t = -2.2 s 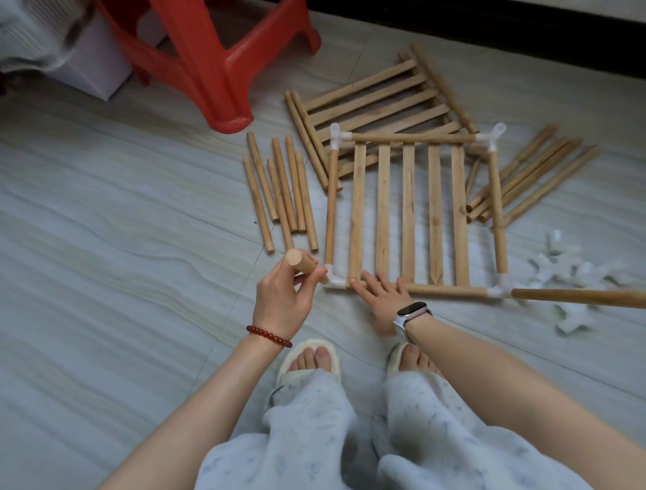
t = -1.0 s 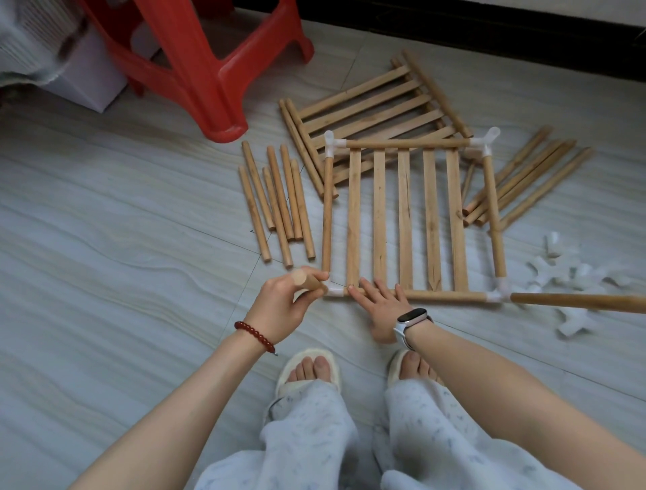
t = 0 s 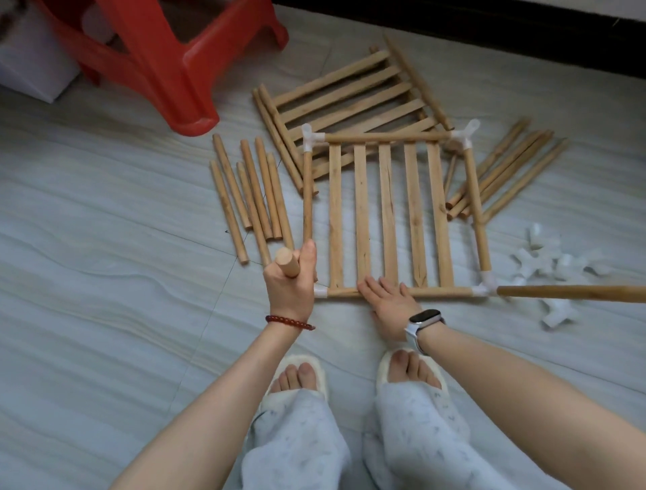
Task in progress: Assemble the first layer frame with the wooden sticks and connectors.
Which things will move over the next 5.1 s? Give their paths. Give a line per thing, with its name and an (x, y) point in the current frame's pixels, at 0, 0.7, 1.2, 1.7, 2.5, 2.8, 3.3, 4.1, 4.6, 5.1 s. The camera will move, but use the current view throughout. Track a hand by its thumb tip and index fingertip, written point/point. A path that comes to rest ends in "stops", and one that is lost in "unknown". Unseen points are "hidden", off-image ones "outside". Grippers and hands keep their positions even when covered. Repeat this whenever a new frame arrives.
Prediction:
slatted wooden shelf frame: (394, 214) (394, 214) (394, 214) (394, 214) (394, 214) (394, 214) (394, 214) (404, 234) (420, 265) (397, 268)
round wooden stick: (293, 268) (300, 277) (298, 269) (305, 269) (302, 278) stops
round wooden stick: (229, 212) (229, 212) (229, 212) (229, 212) (224, 195) (211, 185) (372, 128) (397, 101) (372, 133) (353, 149)
left hand: (312, 238)/(313, 279) (318, 241)/(314, 282) (321, 241)/(309, 273) (337, 252)/(307, 283) (244, 235)/(227, 235) (235, 219)/(233, 224) (334, 181)/(338, 170) (322, 208)/(315, 186) (332, 245)/(323, 242) (313, 261)/(293, 238)
right hand: (381, 307)/(360, 278) (384, 314)/(360, 279) (385, 315)/(359, 279) (383, 318)/(360, 281) (368, 261)/(360, 265) (366, 249)/(355, 249) (354, 103)/(360, 120) (399, 91)/(385, 112) (360, 127)/(358, 150) (337, 146)/(339, 159)

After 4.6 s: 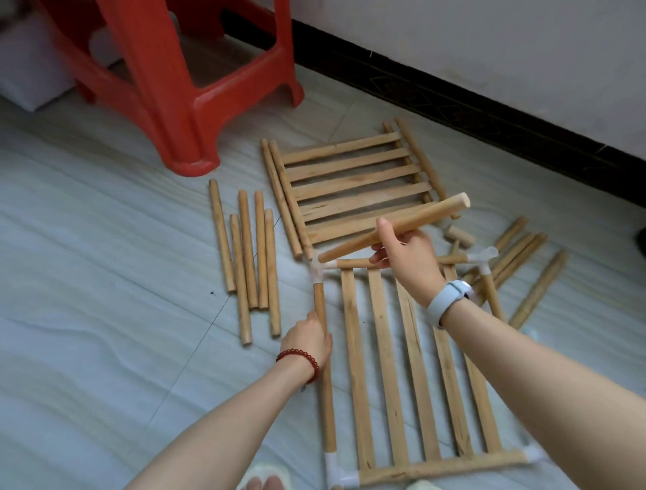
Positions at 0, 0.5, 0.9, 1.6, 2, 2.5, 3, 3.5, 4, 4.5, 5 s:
slatted wooden shelf frame: (414, 359) (389, 358) (377, 355) stops
round wooden stick: (394, 229) (371, 242) (331, 238) (251, 222) (228, 232) (224, 234) (226, 227) (297, 239) stops
round wooden stick: (240, 279) (240, 279) (240, 279) (240, 279) (240, 279) (240, 279) (225, 269) (216, 283) (249, 236) (403, 198) (538, 221)
left hand: (324, 326)/(314, 319) (299, 341)/(281, 309) (305, 342)/(285, 291) (301, 356)/(284, 291) (299, 356)/(283, 293) (297, 356)/(282, 293) (224, 305)/(207, 304) (217, 343)/(209, 341) (241, 322)/(229, 310) (318, 268)/(316, 234) (400, 302)/(406, 253)
right hand: (380, 217)/(373, 239) (352, 233)/(352, 246) (316, 231)/(316, 243) (266, 239)/(269, 237) (251, 251)/(258, 245) (255, 252)/(257, 248) (266, 254)/(262, 243) (296, 326)/(301, 316) (283, 290)/(294, 247) (415, 174)/(415, 184) (536, 208)/(539, 212)

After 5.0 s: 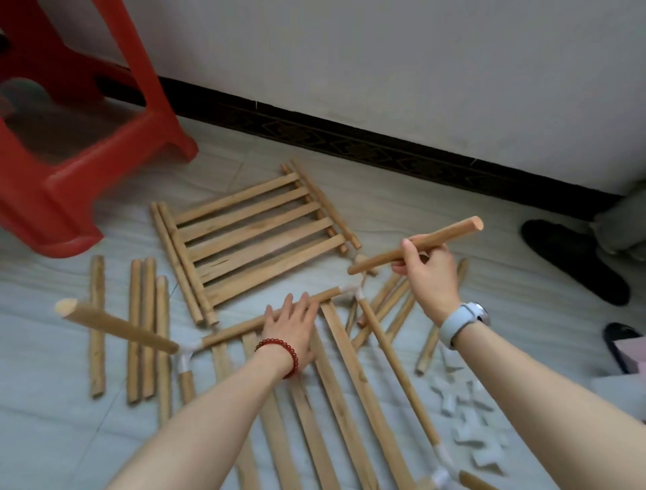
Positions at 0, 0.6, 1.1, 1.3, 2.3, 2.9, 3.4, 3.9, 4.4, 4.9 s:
round wooden stick: (416, 245) (379, 238) (339, 235) (330, 247) (310, 239) (311, 242) (312, 241) (312, 241) (319, 237) (319, 237)
left hand: (314, 348)/(312, 295) (257, 317)/(283, 296) (239, 329)/(262, 298) (241, 328)/(263, 300) (302, 368)/(272, 307) (301, 367)/(272, 306) (302, 365)/(272, 305) (300, 367)/(272, 307) (305, 360)/(310, 319) (332, 336)/(337, 325)
right hand: (403, 239)/(405, 243) (368, 230)/(368, 235) (330, 231)/(329, 237) (323, 250)/(320, 251) (306, 240)/(307, 240) (306, 249)/(310, 245) (310, 258)/(308, 256) (309, 255)/(316, 253) (397, 297)/(388, 290) (376, 344)/(352, 324)

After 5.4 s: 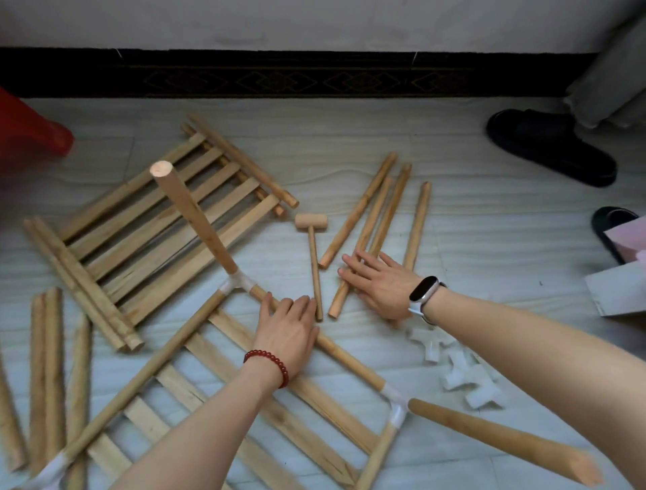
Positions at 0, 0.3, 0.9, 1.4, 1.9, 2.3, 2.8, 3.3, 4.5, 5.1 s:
white plastic connector: hidden hidden (433, 319) (557, 313) (640, 369) (627, 377) outside (610, 346) (640, 382) outside
left hand: (317, 319)/(314, 293) (332, 341)/(318, 294) (337, 353)/(320, 303) (379, 335)/(368, 295) (518, 359)/(529, 325) (524, 353)/(529, 327) (572, 369)/(535, 336) (571, 364)/(566, 282) (554, 334)/(579, 297) (511, 363)/(517, 306)
right hand: (357, 287)/(338, 264) (421, 350)/(408, 314) (408, 333)/(407, 314) (516, 290)/(530, 282) (611, 352)/(591, 309) (576, 357)/(552, 305) (635, 291)/(606, 323) (588, 301)/(568, 341) (575, 397)/outside (591, 390)/(630, 340)

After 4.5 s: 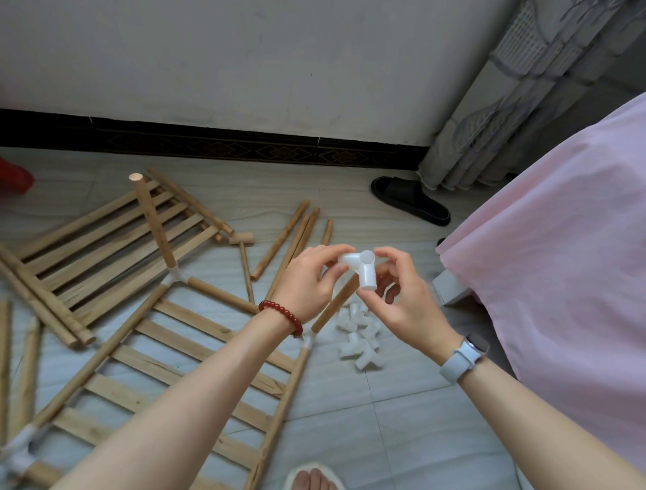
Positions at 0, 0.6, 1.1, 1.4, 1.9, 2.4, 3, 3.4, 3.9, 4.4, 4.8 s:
slatted wooden shelf frame: (167, 389) (167, 389) (167, 389) (167, 389) (167, 389) (167, 389) (167, 389) (167, 389) (167, 389) (194, 392) (226, 369)
round wooden stick: hidden hidden hidden hidden hidden hidden outside outside outside outside (354, 433)
white plastic connector: (361, 266) (367, 263) (360, 270) (354, 271) (355, 268) (357, 217) stops
white plastic connector: (368, 359) (368, 359) (368, 359) (368, 359) (368, 359) (368, 359) (353, 340) (327, 355) (269, 471) (312, 451) (444, 395)
left hand: (344, 261)/(355, 246) (343, 292)/(348, 266) (349, 288)/(355, 283) (342, 289)/(349, 297) (343, 286)/(349, 304) (309, 321)/(304, 296) (266, 381)/(262, 347) (258, 352)/(258, 325) outside outside (393, 438)/(383, 430)
right hand: (356, 290)/(372, 254) (360, 284)/(370, 259) (354, 288)/(367, 264) (347, 299)/(346, 243) (353, 289)/(348, 266) (378, 288)/(378, 259) (354, 347)/(353, 339) (324, 362)/(329, 352) (256, 415)/(248, 446) (293, 436)/(280, 414) (423, 401)/(428, 357)

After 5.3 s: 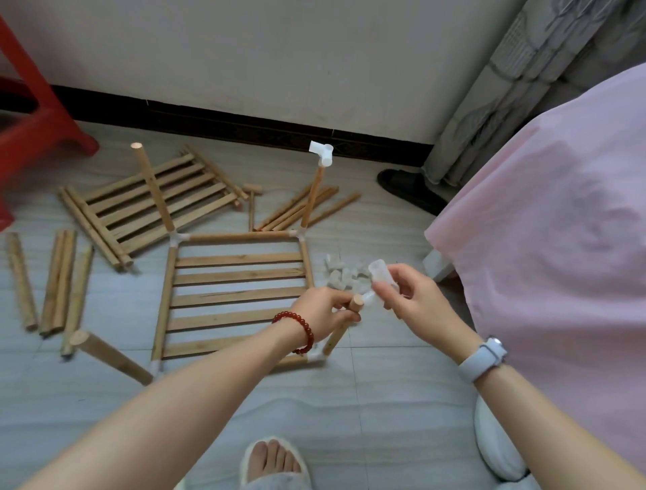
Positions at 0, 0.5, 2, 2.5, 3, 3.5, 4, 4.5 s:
white plastic connector: (378, 280) (366, 285) (353, 313) (357, 301) stops
white plastic connector: hidden hidden hidden (358, 288) (354, 294) (262, 182) (4, 291) (65, 321)
left hand: (356, 313)/(358, 317) (358, 314)/(362, 319) (338, 289)/(344, 294) (297, 283)/(298, 267) (285, 310)/(287, 290) (236, 193)/(239, 177) outside (47, 326)/(54, 281)
right hand: (372, 281)/(372, 276) (359, 274)/(364, 286) (358, 285)/(357, 306) (366, 288)/(363, 282) (356, 290)/(357, 285) (270, 186)/(277, 175) (11, 317)/(29, 285) (116, 323)/(115, 295)

